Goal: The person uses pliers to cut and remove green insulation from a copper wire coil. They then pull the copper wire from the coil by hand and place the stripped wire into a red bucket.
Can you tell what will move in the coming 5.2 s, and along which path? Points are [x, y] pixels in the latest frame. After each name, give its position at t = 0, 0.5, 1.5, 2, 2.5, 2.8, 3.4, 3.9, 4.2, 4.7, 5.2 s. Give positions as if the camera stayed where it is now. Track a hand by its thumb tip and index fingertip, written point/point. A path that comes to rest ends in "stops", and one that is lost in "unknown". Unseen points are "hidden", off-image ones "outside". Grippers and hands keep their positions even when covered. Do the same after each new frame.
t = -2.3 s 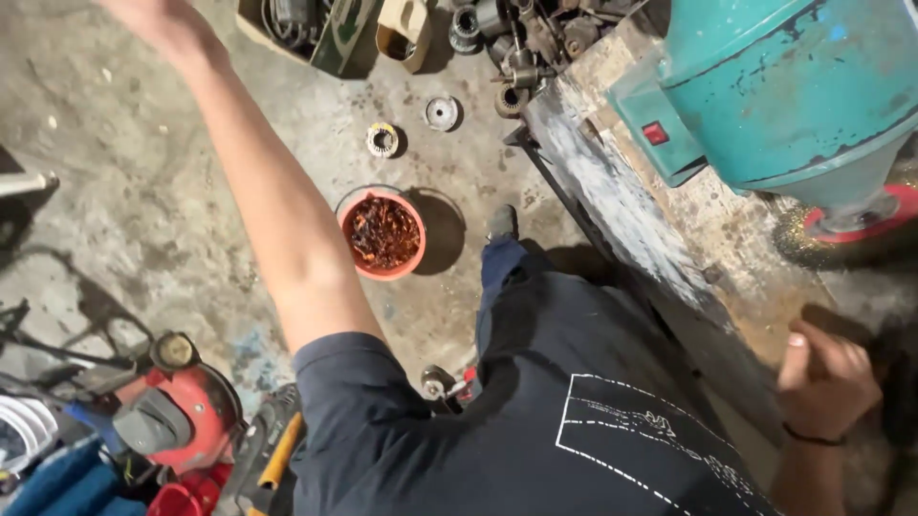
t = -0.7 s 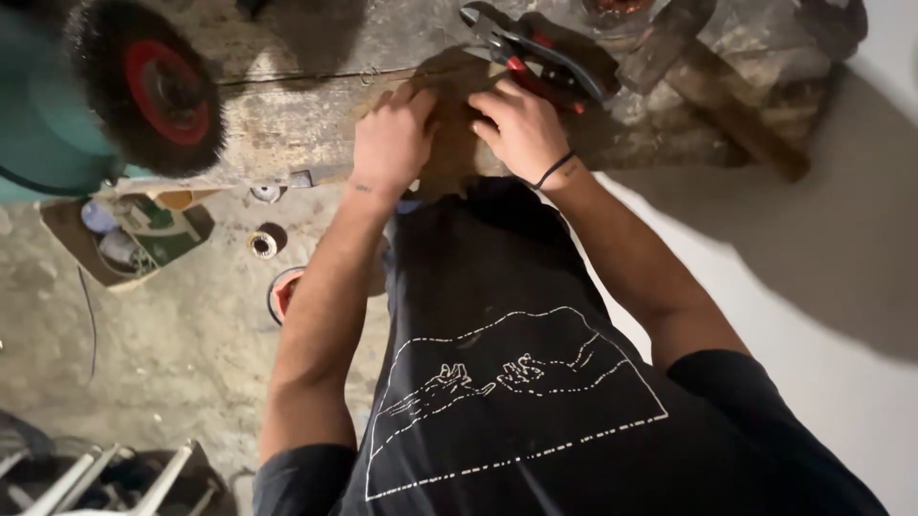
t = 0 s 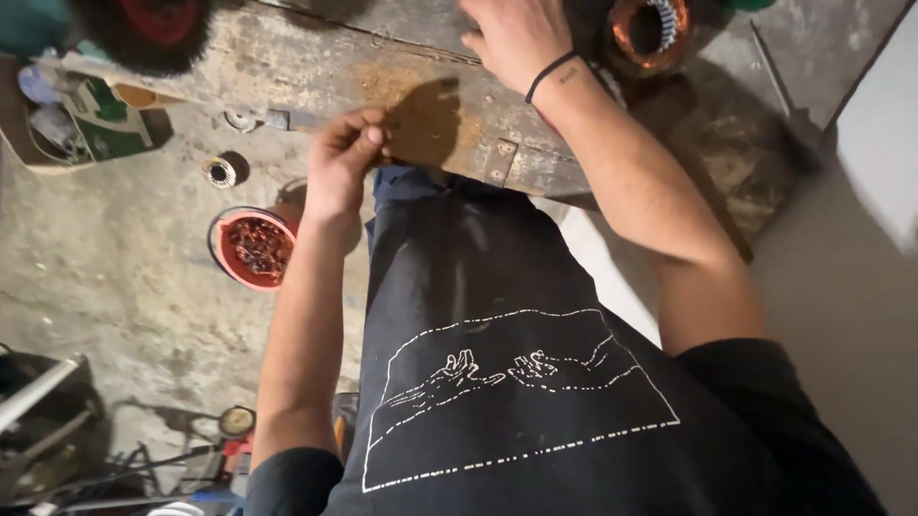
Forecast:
small wire scraps: [387, 143] [400, 149] [354, 158] [341, 156] [362, 154] [366, 160] [364, 165] [368, 141] [345, 152] [311, 234] [251, 290]
left hand: [380, 131]/[382, 115] [391, 150]/[396, 132] [344, 156]/[348, 144] [333, 154]/[337, 143] [355, 156]/[359, 141] [359, 160]/[363, 147] [357, 164]/[360, 151] [356, 150]/[361, 137] [344, 156]/[347, 145] [316, 235]/[315, 230] [256, 284]/[252, 281]
right hand: [461, 36]/[464, 7] [474, 15]/[480, 4] outside [606, 19]/outside [601, 9]/[606, 4] [593, 20]/[594, 4] [571, 14]/outside [453, 70]/[460, 56] [338, 148]/[340, 138] [357, 166]/[355, 155] [389, 181]/[389, 166]

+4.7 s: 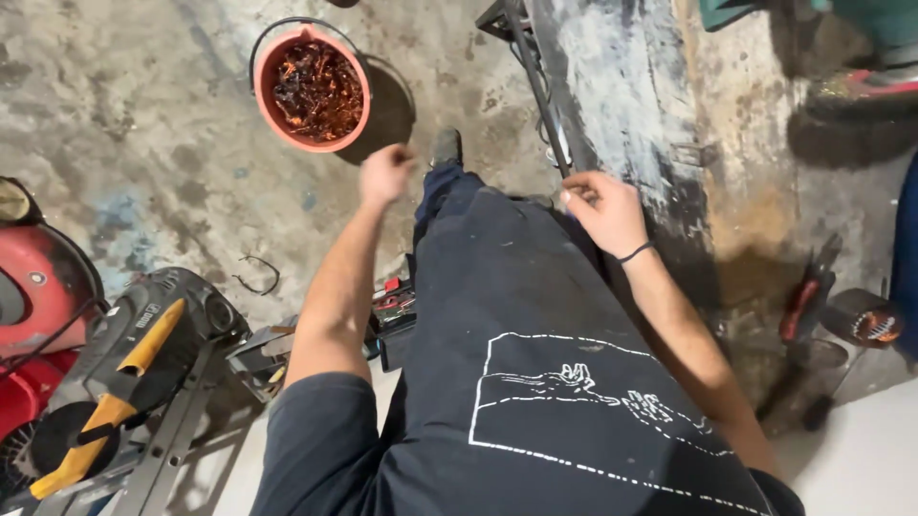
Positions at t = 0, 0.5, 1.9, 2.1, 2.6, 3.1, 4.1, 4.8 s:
copper-wound motor stator: [865, 318] hidden [829, 293] [836, 301] [823, 275] [687, 220] [674, 214] [664, 219]
small wire scraps: [407, 158] [267, 126] hidden hidden hidden hidden hidden hidden
left hand: [412, 164]/[412, 158] [280, 127]/[277, 118] [694, 285]/[699, 265] [705, 287]/[714, 267] [672, 237]/[734, 194] [599, 240]/[659, 175] [602, 228]/[648, 171] [601, 229]/[640, 167]
right hand: [568, 191]/[570, 181] [554, 215]/[559, 201] [731, 270]/[811, 280] [739, 270]/[812, 282] [707, 253]/[787, 248] [621, 233]/[681, 193] [608, 227]/[657, 196] [606, 229]/[650, 194]

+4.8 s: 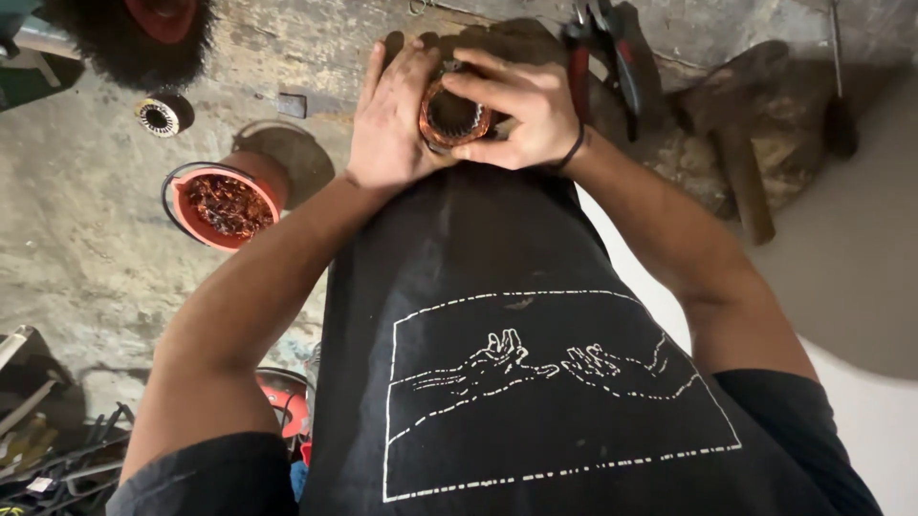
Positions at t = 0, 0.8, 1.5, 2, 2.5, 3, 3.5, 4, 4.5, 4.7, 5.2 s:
bundle of copper wire: hidden hidden hidden hidden hidden hidden hidden hidden [448, 109] [444, 111] [488, 111]
left hand: [473, 136]/[431, 50] [464, 133]/[443, 50] [464, 139]/[443, 57] [470, 141]/[442, 51] [473, 143]/[443, 54] [474, 141]/[445, 55] [477, 133]/[445, 56] [469, 134]/[441, 55] [471, 130]/[440, 54] [463, 118]/[445, 52] [473, 122]/[462, 66]
right hand: [462, 143]/[454, 75] [458, 136]/[461, 72] [467, 142]/[468, 75] [479, 152]/[447, 39] [481, 156]/[445, 37] [468, 145]/[452, 41] [457, 90]/[448, 32] [443, 134]/[435, 38] [444, 137]/[448, 77] [434, 151]/[453, 104] [437, 157]/[459, 130]

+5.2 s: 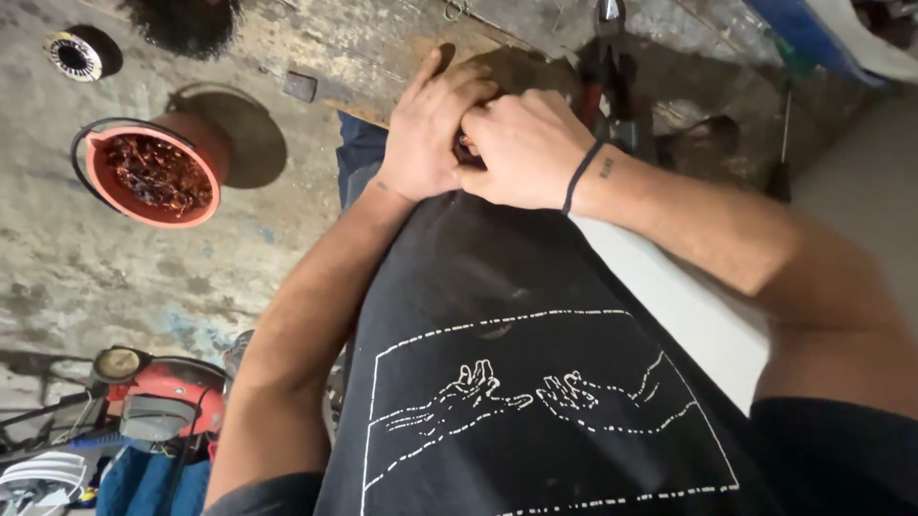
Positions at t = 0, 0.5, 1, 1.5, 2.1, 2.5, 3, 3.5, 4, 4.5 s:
copper-wound motor stator: [468, 140] [489, 133] [557, 128] stops
bundle of copper wire: [527, 139] [605, 155] [629, 146] [614, 176] [615, 200] [593, 191] [620, 194] [627, 193] [615, 172] [617, 164]
left hand: [493, 138]/[490, 81] [509, 166]/[499, 94] [563, 204]/[592, 133] [594, 160]/[592, 156] [600, 159]/[590, 154] [591, 142]/[576, 138] [594, 153]/[582, 146] [618, 134]/[592, 133] [609, 148]/[580, 138] [602, 124]/[580, 113]
right hand: [456, 171]/[480, 145] [628, 173]/[645, 173] [705, 106]/[665, 152] [649, 154]/[624, 197] [599, 215]/[651, 141] [607, 175]/[603, 203] [619, 216]/[656, 160] [639, 175]/[617, 217] [589, 202]/[674, 156] [616, 197]/[652, 169]

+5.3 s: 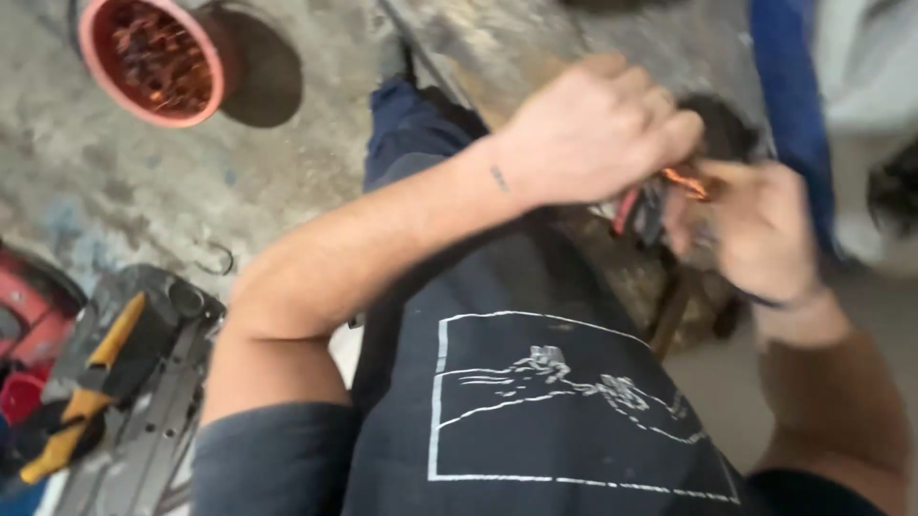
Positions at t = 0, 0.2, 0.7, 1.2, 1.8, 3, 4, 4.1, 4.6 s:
copper-wound motor stator: [594, 159] [594, 159] [594, 159] [542, 170] [547, 188] [563, 171] [656, 180] stops
bundle of copper wire: [684, 181] [476, 88] [154, 101] hidden hidden hidden hidden hidden hidden
bundle of copper wire: hidden hidden hidden hidden hidden hidden [645, 289] [641, 310] [634, 286]
left hand: [658, 151]/[641, 135] [470, 102]/[468, 73] [178, 119]/[140, 120] [493, 188]/[517, 129] [553, 195]/[587, 151] [565, 180]/[603, 148] [592, 292]/[699, 182] [607, 340]/[742, 253] [621, 297]/[619, 274]
right hand: [728, 179]/[677, 210] [667, 209]/[669, 180] [635, 237]/[636, 207] [529, 233]/[552, 187] [537, 212]/[554, 183] [534, 204]/[555, 203] [639, 314]/[669, 317] [626, 328]/[672, 328] [621, 312]/[654, 304]

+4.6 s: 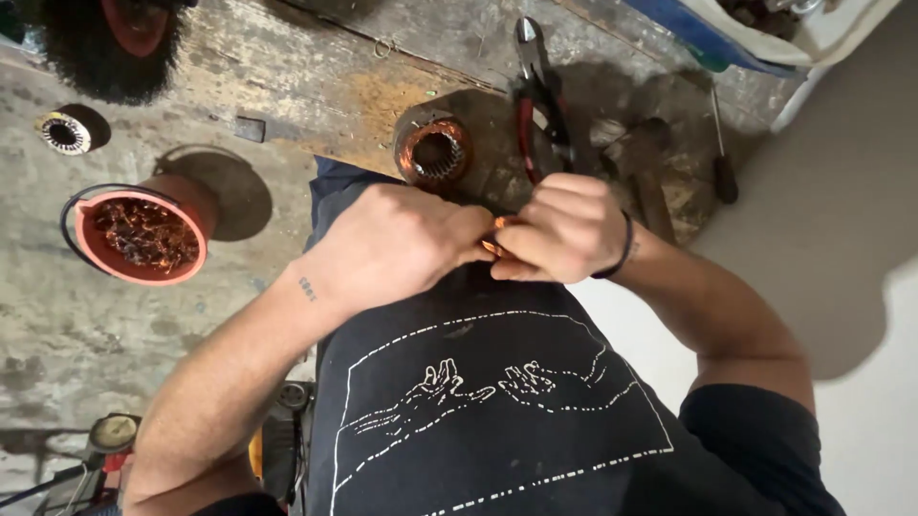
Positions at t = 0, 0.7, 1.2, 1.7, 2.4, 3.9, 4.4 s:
copper-wound motor stator: [433, 151] [433, 151] [433, 151] [433, 151] [433, 151] [456, 124] [462, 127]
bundle of copper wire: [493, 238] [491, 225] [499, 229] [477, 208] [325, 167] hidden hidden
left hand: [481, 256]/[467, 236] [480, 233]/[457, 221] [482, 232]/[462, 228] [465, 224]/[441, 222] [289, 175]/[297, 186] [461, 179]/[452, 74] [470, 165]/[457, 79]
right hand: [498, 267]/[531, 241] [493, 209]/[517, 242] [481, 235]/[518, 197] [464, 229]/[487, 165] [514, 137]/[517, 165] [469, 168]/[469, 91] [460, 171]/[467, 93]

